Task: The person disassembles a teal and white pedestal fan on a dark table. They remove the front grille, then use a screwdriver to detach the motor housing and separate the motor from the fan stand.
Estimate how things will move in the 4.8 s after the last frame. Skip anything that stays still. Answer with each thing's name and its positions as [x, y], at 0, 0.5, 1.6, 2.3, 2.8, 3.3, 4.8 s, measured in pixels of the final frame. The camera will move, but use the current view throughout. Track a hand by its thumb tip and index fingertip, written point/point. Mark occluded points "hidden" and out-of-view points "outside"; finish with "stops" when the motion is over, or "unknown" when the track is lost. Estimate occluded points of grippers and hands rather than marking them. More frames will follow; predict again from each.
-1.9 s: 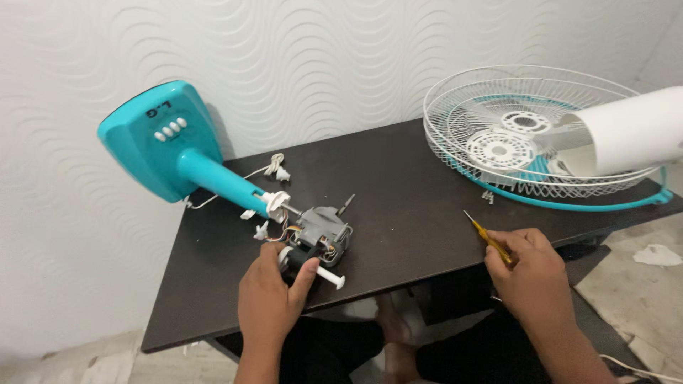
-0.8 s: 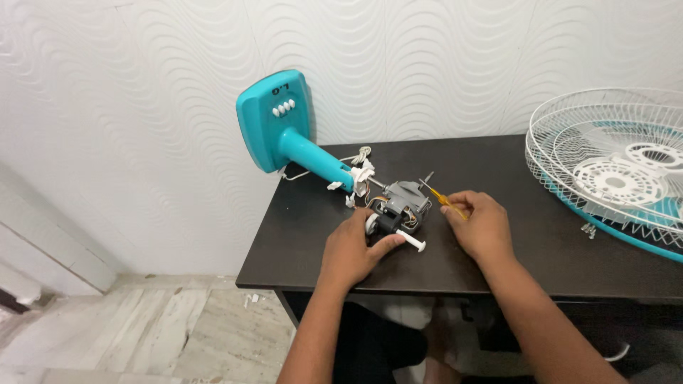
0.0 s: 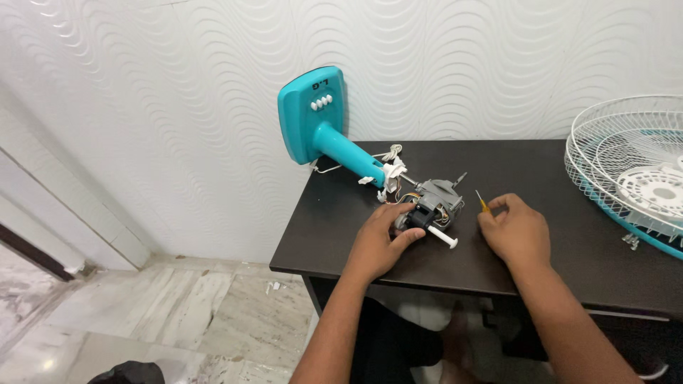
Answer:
white oscillation pin with black cover: [440, 234] [440, 234] [451, 234] [455, 231] [450, 234] [444, 238] [465, 231]
small white plastic gear: hidden hidden [430, 226] [441, 230] [441, 234] [435, 237] [414, 223]
left hand: [422, 234]/[411, 206] [421, 233]/[408, 207] [419, 230]/[410, 206] [396, 211]/[392, 197] [428, 253]/[433, 210] [429, 252]/[434, 226] [414, 227]/[414, 215]
right hand: [484, 217]/[495, 206] [475, 201]/[473, 205] [451, 248]/[474, 249] [471, 237]/[474, 254] [471, 238]/[468, 258] [459, 245]/[460, 259] [488, 237]/[491, 249]

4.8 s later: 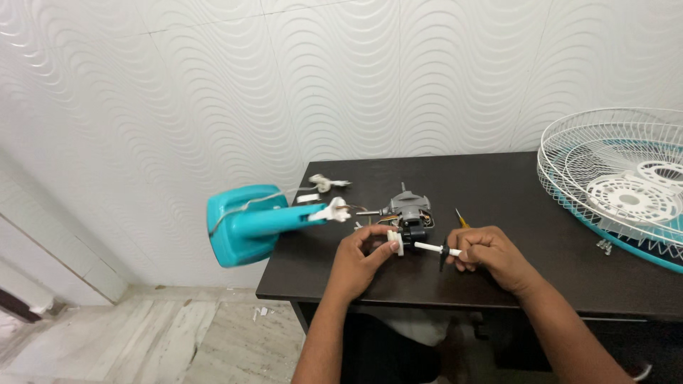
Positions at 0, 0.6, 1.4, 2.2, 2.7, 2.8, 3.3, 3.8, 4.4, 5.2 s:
teal fan stand: [258, 223] [258, 223] [261, 282] [254, 213] [313, 179] [325, 176] [348, 159] [341, 148] [348, 143] [348, 143]
grey and black fan motor: [410, 215] [390, 224] [395, 211] [435, 189] [504, 172] [508, 175] [504, 171] [503, 164] [505, 174] [524, 174]
white oscillation pin with black cover: [442, 251] [353, 199] [352, 201] [394, 192] [462, 173] [466, 175] [462, 170] [464, 157] [485, 146] [454, 201]
small white plastic gear: [395, 242] [315, 243] [230, 244] [306, 153] hidden hidden hidden hidden [399, 191] [407, 212]
left hand: [395, 247]/[394, 235] [406, 254]/[406, 243] [236, 239]/[233, 243] [316, 155]/[296, 152] [393, 165]/[378, 157] [402, 163]/[388, 156] [425, 146]/[410, 135] [418, 143]/[404, 137] [402, 193]/[395, 183] [407, 219]/[406, 203]
right hand: [467, 253]/[471, 265] [365, 207]/[372, 204] [370, 207]/[376, 203] [412, 200]/[425, 194] [476, 183]/[491, 179] [480, 184]/[496, 180] [475, 176]/[489, 172] [473, 164]/[489, 162] [484, 162]/[493, 167] [465, 209]/[471, 215]

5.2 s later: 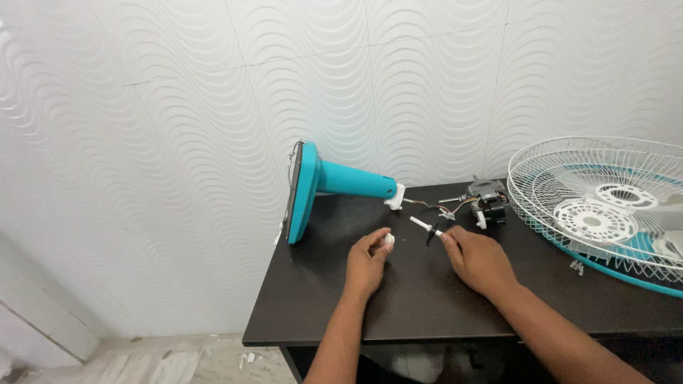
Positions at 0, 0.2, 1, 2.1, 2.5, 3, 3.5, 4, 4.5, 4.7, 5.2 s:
white oscillation pin with black cover: [432, 229] [434, 232] [448, 265] [467, 265] stops
small white plastic gear: [390, 240] [386, 238] [417, 260] [449, 266] [522, 251] [543, 255] [566, 259] [566, 259] [566, 259] [571, 257] [585, 258]
left hand: [390, 246]/[388, 231] [390, 247]/[388, 229] [421, 271]/[417, 252] [433, 268]/[422, 260] [427, 258]/[413, 261] [421, 257]/[410, 260] [409, 256]/[407, 253] stops
right hand: [445, 235]/[451, 241] [447, 241]/[449, 241] [467, 260]/[461, 262] [444, 276]/[449, 259] [514, 260]/[528, 245] [522, 272]/[538, 253] [502, 279]/[528, 258] [505, 281]/[537, 261] [499, 281]/[531, 255] [499, 280]/[537, 252] [505, 273]/[547, 247]

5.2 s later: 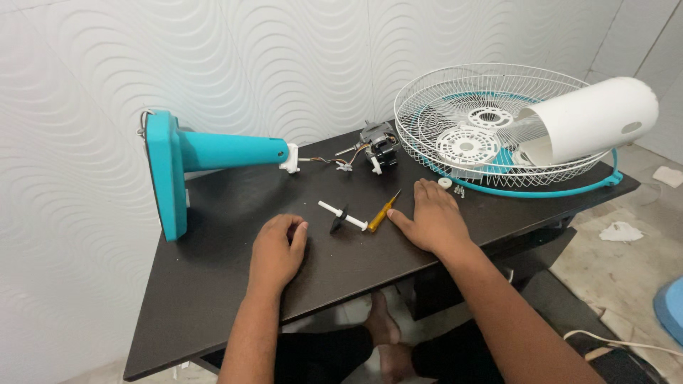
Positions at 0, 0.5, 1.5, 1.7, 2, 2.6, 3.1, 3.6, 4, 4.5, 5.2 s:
white oscillation pin with black cover: [341, 217] [341, 217] [328, 217] [328, 216] [323, 217] [326, 220] [321, 223] [292, 207] [279, 207] [281, 217] [282, 212]
left hand: [304, 224]/[300, 223] [304, 222]/[299, 226] [334, 234]/[331, 213] [337, 234]/[329, 220] [334, 233]/[329, 212] [335, 231]/[332, 220] [334, 223]/[336, 220] [314, 201]/[322, 217] [300, 198]/[315, 207] [298, 200]/[308, 216] [291, 199]/[310, 196]
right hand: [391, 213]/[421, 181] [396, 211]/[423, 179] [354, 228]/[353, 217] [351, 225]/[354, 214] [350, 225]/[352, 215] [350, 231]/[355, 220] [341, 234]/[343, 223] [320, 214]/[323, 223] [303, 218]/[307, 221] [302, 224]/[310, 220] [313, 217]/[311, 216]

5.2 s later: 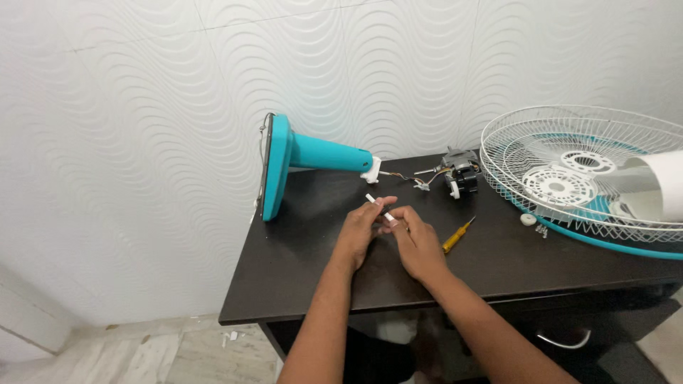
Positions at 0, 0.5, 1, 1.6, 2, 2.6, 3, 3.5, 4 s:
white oscillation pin with black cover: [382, 210] [382, 216] [380, 219] [388, 223] [375, 225] [369, 226] [367, 226] [370, 224] [382, 211]
left hand: [378, 203]/[394, 203] [369, 199]/[384, 205] [372, 200]/[381, 210] [367, 201]/[386, 198] [356, 199]/[368, 209] [351, 203]/[361, 212] [346, 203]/[359, 211] [345, 198]/[360, 207] [374, 204]/[363, 187]
right hand: [396, 223]/[394, 221] [392, 216]/[381, 232] [387, 223]/[389, 231] [401, 221]/[387, 236] [383, 226]/[380, 242] [375, 228]/[378, 240] [371, 227]/[377, 239] [385, 226]/[374, 244] [397, 219]/[386, 232]

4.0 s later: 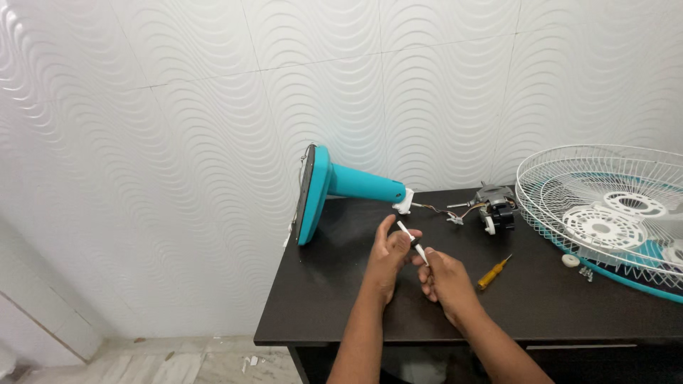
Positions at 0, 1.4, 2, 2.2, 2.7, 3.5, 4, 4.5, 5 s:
white oscillation pin with black cover: [414, 242] [404, 259] [408, 265] [407, 264] [410, 267] [409, 265] [409, 267] [416, 273] [439, 262]
left hand: [408, 234]/[396, 216] [400, 242]/[396, 255] [402, 248]/[390, 271] [400, 248]/[389, 269] [401, 250]/[389, 269] [399, 249]/[388, 268] [403, 250]/[391, 270] [413, 248]/[394, 268] [383, 240]/[387, 246]
right hand: [429, 251]/[417, 264] [413, 258]/[411, 280] [416, 260]/[415, 268] [413, 260]/[414, 266] [413, 260]/[411, 279] [412, 269]/[414, 266] [414, 266]/[416, 274] [430, 279]/[426, 274] [442, 259]/[447, 254]

